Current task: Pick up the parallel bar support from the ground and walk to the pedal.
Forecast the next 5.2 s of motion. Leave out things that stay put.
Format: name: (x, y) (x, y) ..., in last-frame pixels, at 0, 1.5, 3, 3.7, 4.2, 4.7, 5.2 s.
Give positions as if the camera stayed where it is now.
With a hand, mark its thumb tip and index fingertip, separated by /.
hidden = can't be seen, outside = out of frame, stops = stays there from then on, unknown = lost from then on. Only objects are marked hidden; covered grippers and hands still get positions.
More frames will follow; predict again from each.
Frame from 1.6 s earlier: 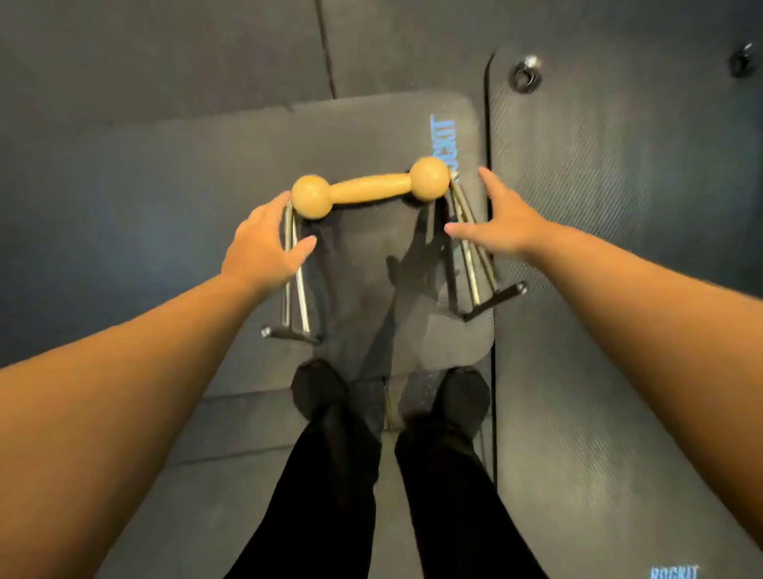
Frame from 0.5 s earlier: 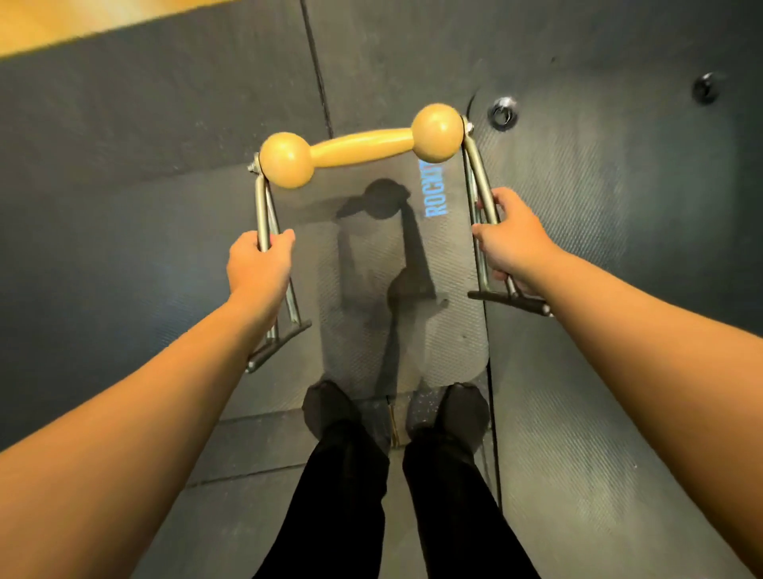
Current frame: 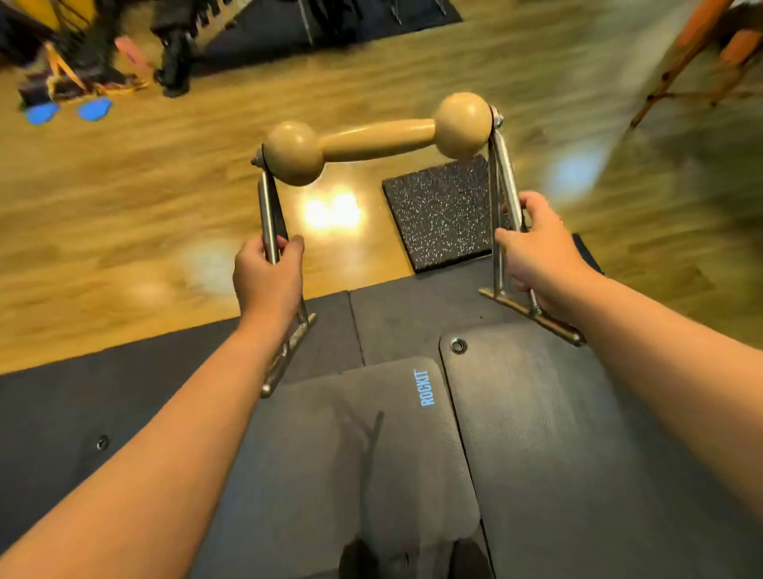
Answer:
wooden-handled parallel bar support with metal legs: (378, 140) hidden hidden hidden outside outside outside

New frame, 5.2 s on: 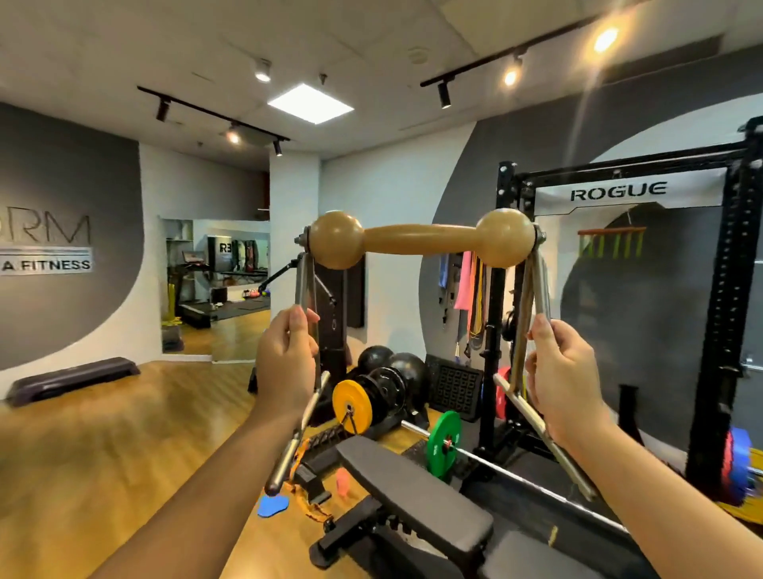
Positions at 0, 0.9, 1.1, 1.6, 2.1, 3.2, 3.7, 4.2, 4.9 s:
wooden-handled parallel bar support with metal legs: (420, 239) (334, 233) (319, 238) (279, 246) (234, 251) (166, 247) (133, 246) (114, 249) (93, 246)
left hand: (294, 309)/(318, 323) (266, 269)/(281, 278) (259, 270)/(273, 276) (237, 272)/(243, 278) (195, 272)/(200, 277) (139, 261)/(142, 265) (103, 259)/(106, 265) (86, 261)/(89, 265) (66, 258)/(72, 260)
right hand: (540, 317)/(524, 340) (390, 274)/(382, 286) (367, 274)/(360, 284) (317, 271)/(311, 280) (267, 273)/(263, 281) (194, 264)/(190, 270) (162, 262)/(159, 267) (142, 263)/(138, 268) (119, 259)/(116, 263)

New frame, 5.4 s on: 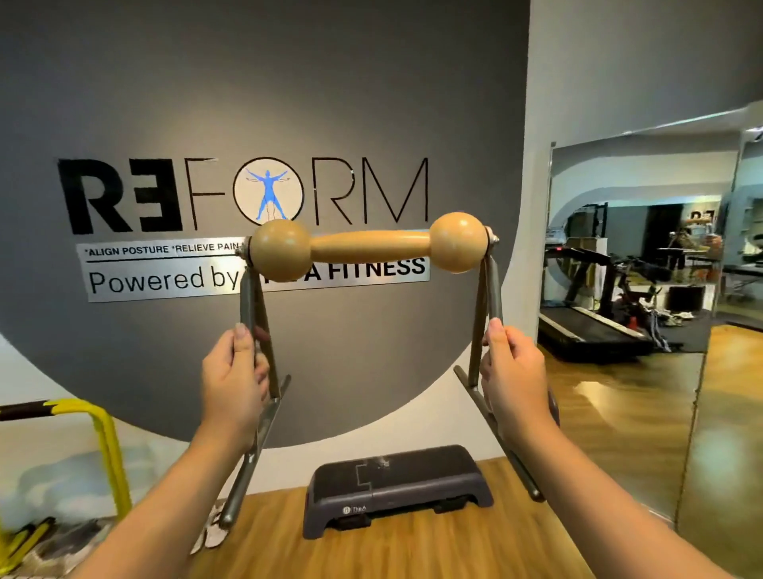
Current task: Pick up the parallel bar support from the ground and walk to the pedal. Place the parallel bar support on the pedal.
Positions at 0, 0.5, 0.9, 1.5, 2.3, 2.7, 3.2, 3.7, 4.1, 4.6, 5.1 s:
wooden-handled parallel bar support with metal legs: (371, 246) (376, 257) (360, 272) (360, 301) (353, 364) (353, 403) (355, 420) (354, 426) (356, 430) (357, 432) (356, 420)
left hand: (241, 327)/(270, 345) (306, 303)/(321, 313) (309, 305)/(320, 312) (324, 327)/(328, 338) (322, 393)/(328, 402) (331, 423)/(332, 437) (333, 443)/(333, 455) (332, 451)/(332, 459) (333, 457)/(332, 466) (333, 463)/(333, 470) (338, 456)/(330, 460)
right hand: (493, 321)/(476, 347) (431, 298)/(436, 312) (398, 302)/(406, 314) (392, 332)/(393, 337) (382, 397)/(384, 401) (381, 433)/(384, 440) (383, 446)/(385, 453) (382, 452)/(384, 460) (382, 455)/(386, 463) (381, 458)/(382, 463) (370, 456)/(375, 457)

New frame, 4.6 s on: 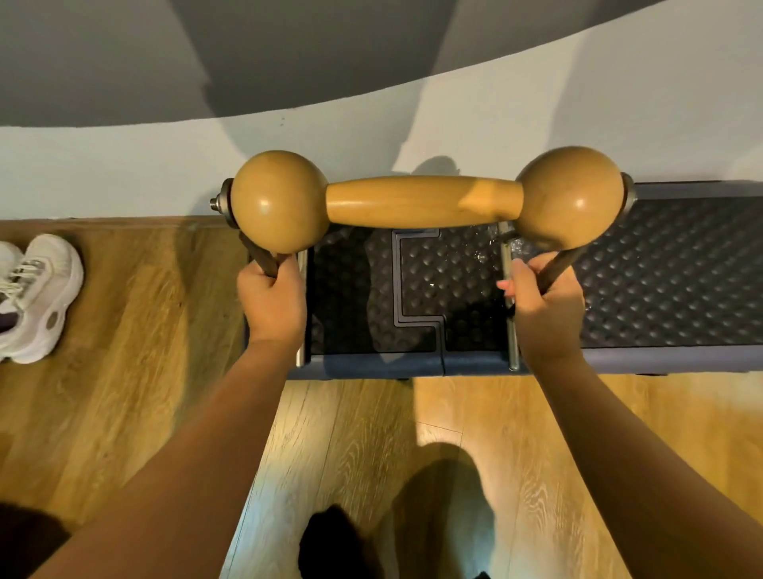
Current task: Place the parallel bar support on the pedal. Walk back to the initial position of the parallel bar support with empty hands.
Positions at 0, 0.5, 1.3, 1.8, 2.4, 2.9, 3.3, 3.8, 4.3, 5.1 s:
wooden-handled parallel bar support with metal legs: (423, 201) (460, 137) (460, 137) hidden hidden hidden hidden hidden hidden hidden
left hand: (291, 258)/(294, 288) (291, 296)/(259, 279) unknown
right hand: (517, 266)/(513, 281) (488, 332)/(499, 294) unknown

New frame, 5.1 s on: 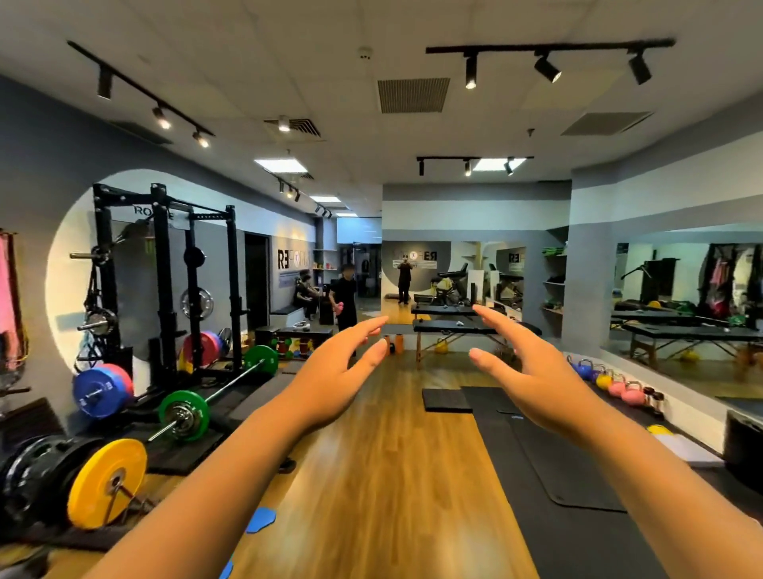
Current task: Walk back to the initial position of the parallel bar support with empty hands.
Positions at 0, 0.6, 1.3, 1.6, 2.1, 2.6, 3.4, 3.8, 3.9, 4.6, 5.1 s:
left hand: (385, 338)/(388, 311) (408, 307)/(412, 294) (442, 291)/(443, 283) (449, 291)/(448, 284) (445, 284)/(446, 278) (449, 283)/(448, 277) (436, 282)/(435, 276) (427, 283)/(426, 279) (424, 282)/(422, 278) (402, 278)/(399, 275) (385, 278)/(382, 275)
right hand: (474, 348)/(474, 298) (435, 316)/(438, 292) (469, 299)/(471, 285) (468, 294)/(469, 283) (463, 288)/(464, 279) (464, 283)/(464, 275) (443, 279)/(443, 273) (435, 281)/(435, 275) (432, 280)/(432, 274) (407, 278)/(406, 273) (391, 278)/(389, 274)

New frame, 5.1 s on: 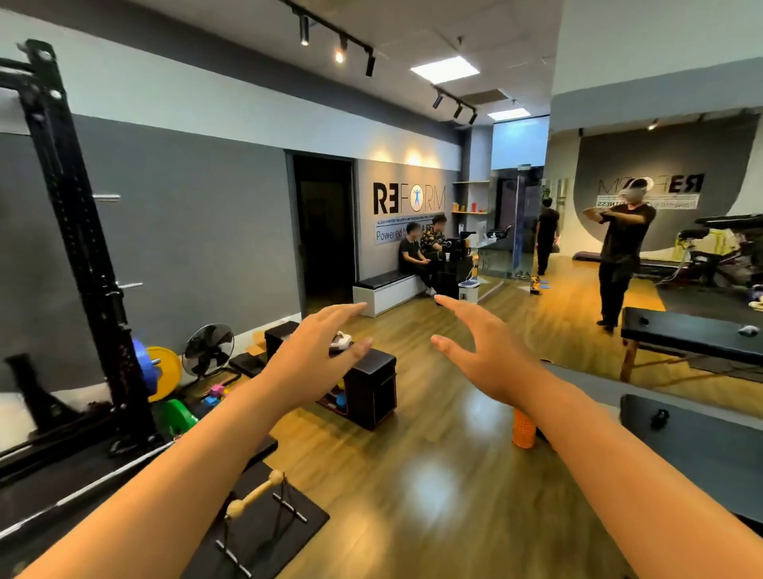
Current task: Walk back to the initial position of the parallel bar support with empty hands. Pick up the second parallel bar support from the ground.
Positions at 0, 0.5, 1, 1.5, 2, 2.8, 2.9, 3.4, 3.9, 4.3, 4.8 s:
wooden-handled parallel bar support with metal legs: (256, 493) (256, 493) (256, 493) (256, 493) (256, 493) (256, 493) (256, 493) (256, 493) (256, 493) (256, 502) (248, 479)
left hand: (370, 338)/(366, 300) (338, 286)/(328, 265) (296, 283)/(284, 268) (267, 281)/(252, 270) (246, 298)/(228, 286) (232, 407)/(211, 404) (235, 424)/(214, 423) (242, 502)/(214, 509) (243, 542)/(228, 548) (237, 550)/(232, 554) (233, 534)/(238, 534)
right hand: (435, 335)/(438, 293) (373, 278)/(370, 252) (318, 280)/(310, 263) (284, 279)/(279, 264) (255, 295)/(248, 282) (247, 399)/(240, 387) (251, 412)/(244, 400) (276, 475)/(273, 455) (283, 506)/(288, 493) (283, 505)/(283, 502) (281, 488)/(283, 493)

